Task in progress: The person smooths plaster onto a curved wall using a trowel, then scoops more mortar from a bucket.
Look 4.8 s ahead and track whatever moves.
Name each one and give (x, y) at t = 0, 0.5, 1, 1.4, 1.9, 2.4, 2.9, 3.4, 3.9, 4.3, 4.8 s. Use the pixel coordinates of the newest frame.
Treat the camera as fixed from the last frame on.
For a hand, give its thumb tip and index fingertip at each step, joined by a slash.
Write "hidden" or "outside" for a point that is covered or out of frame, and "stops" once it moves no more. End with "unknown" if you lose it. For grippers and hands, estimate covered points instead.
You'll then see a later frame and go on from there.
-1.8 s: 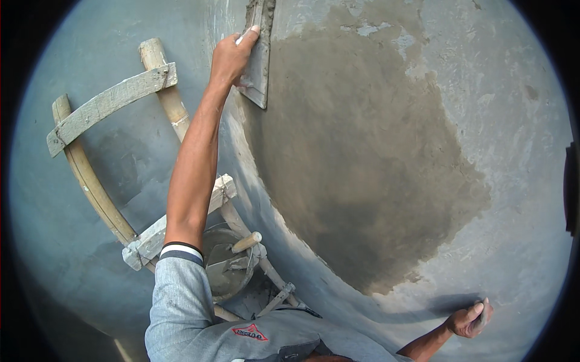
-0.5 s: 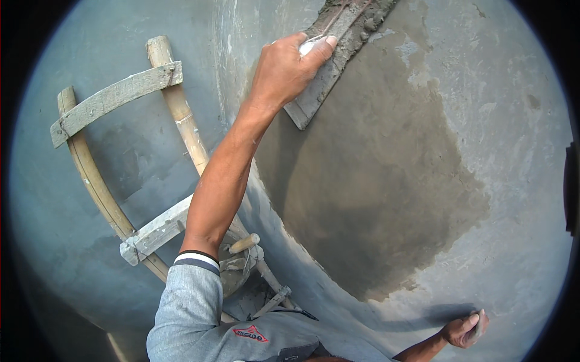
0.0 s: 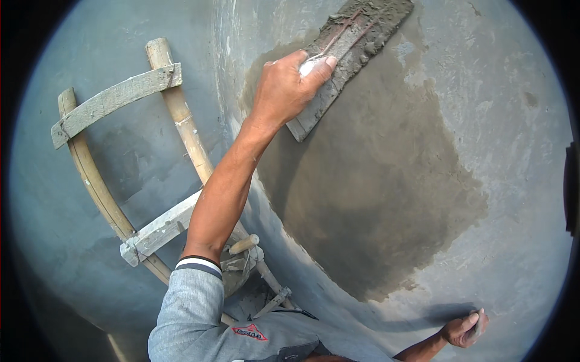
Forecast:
long rectangular plastering trowel: (343, 52) (327, 56) (347, 95) (398, 160) (407, 195) (388, 172) (399, 187) (411, 144) (402, 134) (349, 64) (368, 76)
left hand: (317, 60)/(293, 69) (307, 65)/(288, 75) (320, 113)/(299, 120) (379, 166)/(350, 159) (388, 190)/(361, 181) (369, 171)/(343, 161) (383, 187)/(356, 177) (388, 144)/(356, 131) (385, 132)/(349, 123) (324, 73)/(304, 79) (348, 80)/(323, 86)
right hand: (476, 315)/(481, 309) (476, 318)/(482, 312) (477, 317)/(483, 312) (479, 314)/(486, 309) (478, 313)/(483, 307) (477, 312)/(482, 306) (477, 316)/(483, 309) (478, 317)/(483, 311) (483, 314)/(490, 306) (482, 304)/(489, 295) (477, 289)/(484, 279)

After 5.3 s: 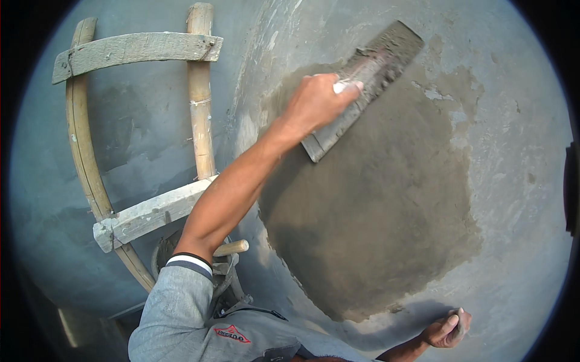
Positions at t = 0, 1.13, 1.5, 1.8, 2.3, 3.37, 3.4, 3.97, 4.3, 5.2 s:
long rectangular plastering trowel: (361, 83) (399, 204) (302, 129) (256, 131) (281, 131) (264, 72) (270, 85) (406, 237) (448, 216) (447, 248)
left hand: (357, 92)/(335, 102) (382, 199)/(358, 190) (300, 132)/(289, 143) (264, 123)/(261, 141) (275, 126)/(266, 132) (266, 65)/(258, 85) (273, 79)/(264, 96) (390, 248)/(376, 233) (445, 210)/(426, 185) (438, 258)/(439, 250)
right hand: (456, 316)/(461, 308) (458, 309)/(463, 301) (464, 327)/(469, 319) (459, 321)/(464, 313) (458, 315)/(465, 308) (451, 317)/(458, 310) (451, 316)/(458, 310) (455, 318)/(460, 314) (455, 311)/(460, 307) outside

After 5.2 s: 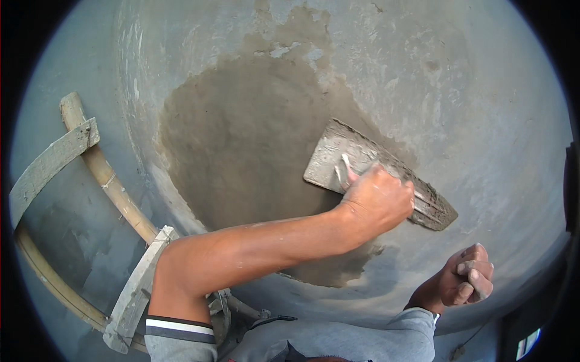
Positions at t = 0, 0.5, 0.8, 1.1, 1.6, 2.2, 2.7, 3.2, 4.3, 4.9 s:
long rectangular plastering trowel: (385, 176) (394, 164) (241, 54) (382, 157) (128, 86) (183, 269) (180, 265) (275, 232) (232, 198) (313, 100)
left hand: (383, 189)/(377, 182) (392, 180)/(383, 171) (246, 61)/(216, 66) (399, 175)/(379, 162) (121, 84)/(128, 98) (180, 282)/(189, 281) (204, 299)/(205, 287) outside (134, 286)/(123, 296) (136, 289)/(124, 294)
right hand: (468, 291)/(476, 269) (470, 280)/(474, 264) (474, 272)/(477, 262) (449, 272)/(452, 255) (392, 256)/(392, 252) (226, 315)/(204, 298) (227, 303)/(214, 284) (287, 278)/(290, 254) (229, 225)/(235, 224) (298, 144)/(293, 144)

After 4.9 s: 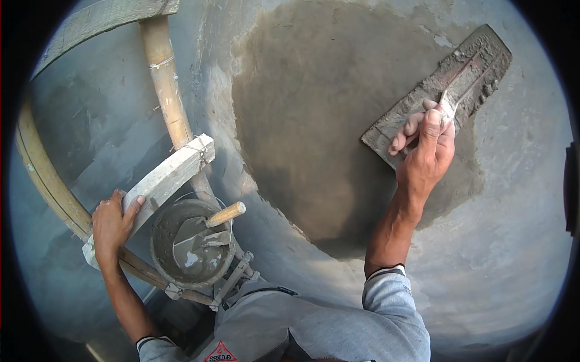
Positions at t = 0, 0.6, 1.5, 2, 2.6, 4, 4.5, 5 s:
long rectangular plastering trowel: (444, 95) (446, 130) (383, 94) (387, 140) (393, 217) (375, 228) (353, 195) (331, 168)
left hand: (139, 197)/(120, 200) (138, 195)/(118, 190) (138, 195)/(114, 186) (139, 194)/(114, 186) (137, 193)/(111, 186) (137, 194)/(111, 189) stops
right hand: (413, 122)/(401, 117) (422, 162)/(412, 161) (362, 122)/(360, 131) (366, 174)/(365, 179) (372, 233)/(369, 234) (349, 246)/(351, 244) (325, 222)/(327, 229) (303, 196)/(306, 206)

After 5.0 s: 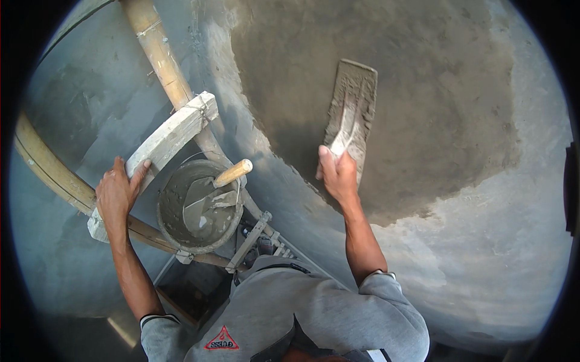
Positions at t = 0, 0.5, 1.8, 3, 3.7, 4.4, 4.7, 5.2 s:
long rectangular plastering trowel: (349, 122) (399, 146) (374, 173) (424, 97) (323, 163) (330, 74) (292, 123) (276, 47)
right hand: (317, 152)/(321, 163) (357, 174)/(355, 188) (352, 186)/(346, 198) (361, 120)/(354, 134) (306, 169)/(312, 176) (290, 102)/(292, 116) (270, 130)/(279, 137) (253, 72)/(263, 88)

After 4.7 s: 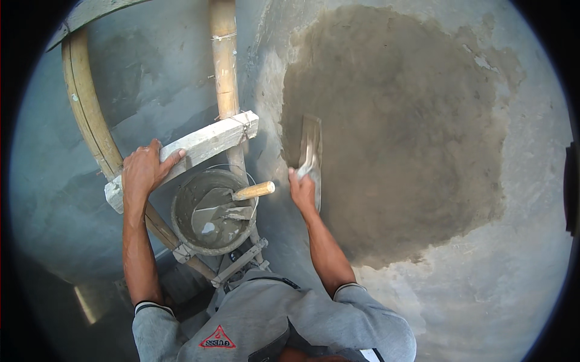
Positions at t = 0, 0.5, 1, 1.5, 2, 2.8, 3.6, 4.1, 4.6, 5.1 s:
long rectangular plastering trowel: (311, 161) (314, 92) (317, 40) (298, 54) (316, 231) (238, 223) (255, 220) (303, 195) (317, 152) (309, 130)
left hand: (181, 150)/(152, 151) (181, 148)/(155, 151) (185, 149)/(158, 155) (184, 149)/(157, 155) (190, 148)/(163, 157) stops
right hand: (292, 163)/(296, 172) (290, 109)/(295, 125) (288, 44)/(290, 65) (271, 61)/(278, 80) (304, 240)/(314, 250) (251, 217)/(254, 207) (251, 207)/(254, 210) (320, 189)/(320, 189) (308, 157)/(311, 154) (299, 136)/(302, 131)

